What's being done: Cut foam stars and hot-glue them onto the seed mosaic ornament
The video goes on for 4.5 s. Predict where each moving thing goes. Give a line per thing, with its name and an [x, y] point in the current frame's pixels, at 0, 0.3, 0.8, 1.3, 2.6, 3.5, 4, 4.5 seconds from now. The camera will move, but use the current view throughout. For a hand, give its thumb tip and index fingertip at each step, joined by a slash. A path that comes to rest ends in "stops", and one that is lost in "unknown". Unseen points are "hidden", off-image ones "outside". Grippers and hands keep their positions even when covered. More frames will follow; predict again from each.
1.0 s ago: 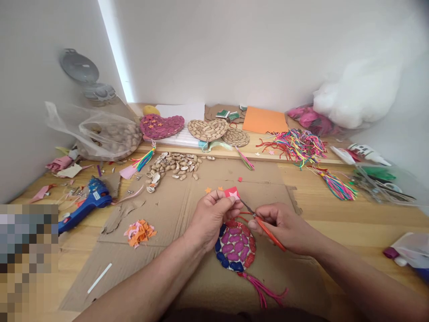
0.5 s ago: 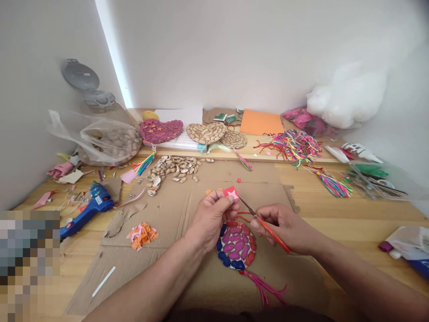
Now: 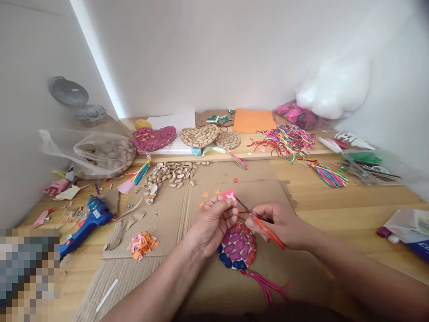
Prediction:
orange-handled scissors: [259, 223] [253, 222] [252, 224] [246, 223] [239, 223] stops
red foam piece with pink star template: [229, 196] [229, 195] [231, 197] [226, 196] [221, 196] stops
left hand: [234, 200]/[234, 203] [235, 199]/[234, 202] [235, 199]/[233, 204] [231, 197]/[226, 204] [228, 199]/[222, 207] stops
right hand: [244, 227]/[264, 232] [240, 225]/[257, 230] [239, 226]/[253, 231] [229, 220]/[244, 231] [224, 223]/[237, 231] stops

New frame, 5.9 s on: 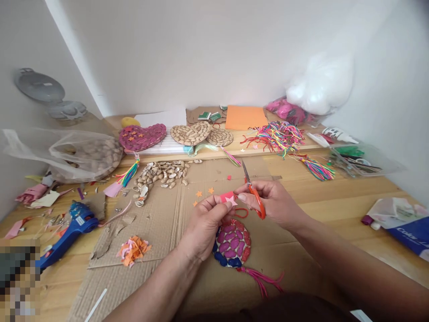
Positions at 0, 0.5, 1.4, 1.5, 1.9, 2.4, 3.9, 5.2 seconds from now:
orange-handled scissors: [253, 191] [249, 188] [247, 193] [248, 191] [240, 213] [234, 221] [239, 221] [236, 223]
red foam piece with pink star template: [229, 198] [229, 200] [230, 200] [227, 198] [219, 192] [217, 192] [222, 193] [219, 194]
left hand: [234, 202]/[232, 202] [236, 204]/[230, 207] [236, 203]/[227, 209] [234, 201]/[227, 206] [225, 196]/[222, 198] [223, 195]/[222, 199] [227, 198]/[224, 200] [226, 198]/[225, 198]
right hand: [237, 199]/[238, 198] [239, 193]/[249, 201] [232, 202]/[239, 204] [234, 199]/[241, 205] [227, 214]/[237, 224] [225, 218]/[232, 229] [232, 218]/[245, 224] [226, 218]/[231, 229]

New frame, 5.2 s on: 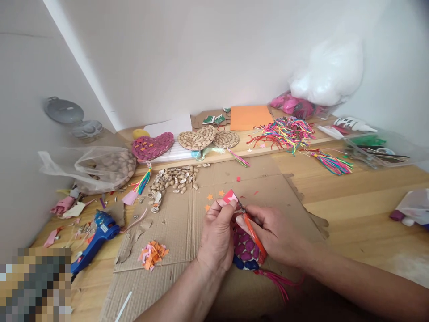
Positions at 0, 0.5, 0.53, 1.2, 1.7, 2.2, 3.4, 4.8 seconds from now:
orange-handled scissors: [249, 224] [248, 224] [248, 224] [248, 224] [259, 202] [257, 196] stops
red foam piece with pink star template: [230, 197] [229, 197] [229, 198] [229, 198] [232, 197] [240, 202] [241, 195] [238, 195]
left hand: [237, 200]/[236, 200] [236, 200]/[233, 205] [235, 200]/[233, 206] [235, 201]/[233, 206] [237, 199]/[234, 205] [246, 205]/[239, 212] [244, 200]/[242, 201] [240, 199]/[238, 204]
right hand: [239, 220]/[244, 231] [238, 219]/[244, 232] [238, 219]/[244, 232] [238, 219]/[243, 232] [244, 205]/[254, 213] [242, 208]/[245, 205] [241, 200]/[247, 200] [240, 203]/[243, 202]

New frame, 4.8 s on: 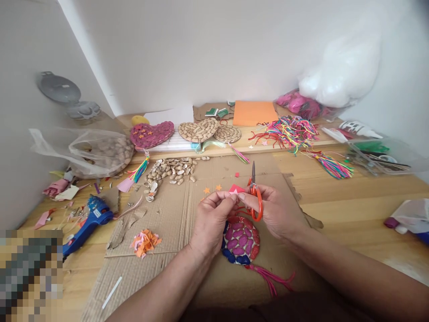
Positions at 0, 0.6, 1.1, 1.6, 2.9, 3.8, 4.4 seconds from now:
left hand: [238, 194]/[235, 200] [232, 191]/[237, 197] [240, 195]/[237, 198] [238, 194]/[237, 197] [238, 194]/[237, 199] [227, 188]/[235, 196] [239, 194]/[237, 198]

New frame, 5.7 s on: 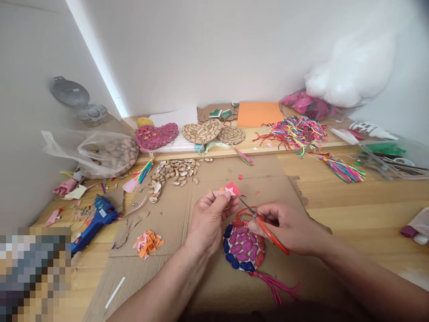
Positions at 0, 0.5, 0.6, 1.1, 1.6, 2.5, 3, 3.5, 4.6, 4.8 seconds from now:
orange-handled scissors: [262, 224] [274, 207] [266, 209] [267, 199] [267, 200] [266, 199] [271, 201] [265, 227] [264, 223] [264, 223]
red foam piece with pink star template: [233, 190] [238, 194] [240, 195] [245, 199] [244, 200] [244, 199] [239, 194] [233, 191] [235, 194] [235, 194]
left hand: [234, 191]/[231, 197] [237, 196]/[236, 201] [239, 198]/[238, 203] [245, 201]/[241, 206] [246, 201]/[242, 206] [246, 201]/[241, 205] [240, 196]/[237, 202] [234, 192]/[231, 197] [237, 195]/[235, 199] [236, 194]/[234, 199]
right hand: [248, 231]/[265, 236] [255, 206]/[254, 198] [253, 210]/[252, 202] [250, 204]/[250, 203] [249, 205]/[251, 204] [249, 205]/[252, 206] [254, 203]/[267, 215] [249, 230]/[267, 236] [248, 226]/[261, 235] [247, 226]/[261, 235]

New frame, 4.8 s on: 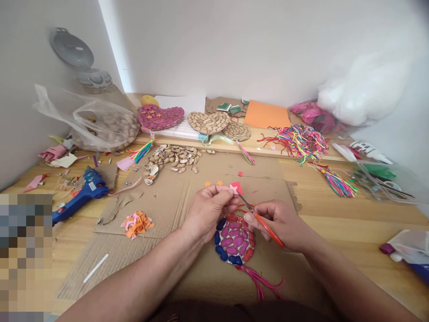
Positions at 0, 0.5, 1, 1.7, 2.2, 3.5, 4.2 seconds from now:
right hand: [243, 220]/[254, 232] [243, 220]/[254, 232] [242, 220]/[254, 231] [242, 219]/[254, 232] [241, 218]/[257, 232] [243, 220]/[265, 228] [237, 219]/[254, 229]

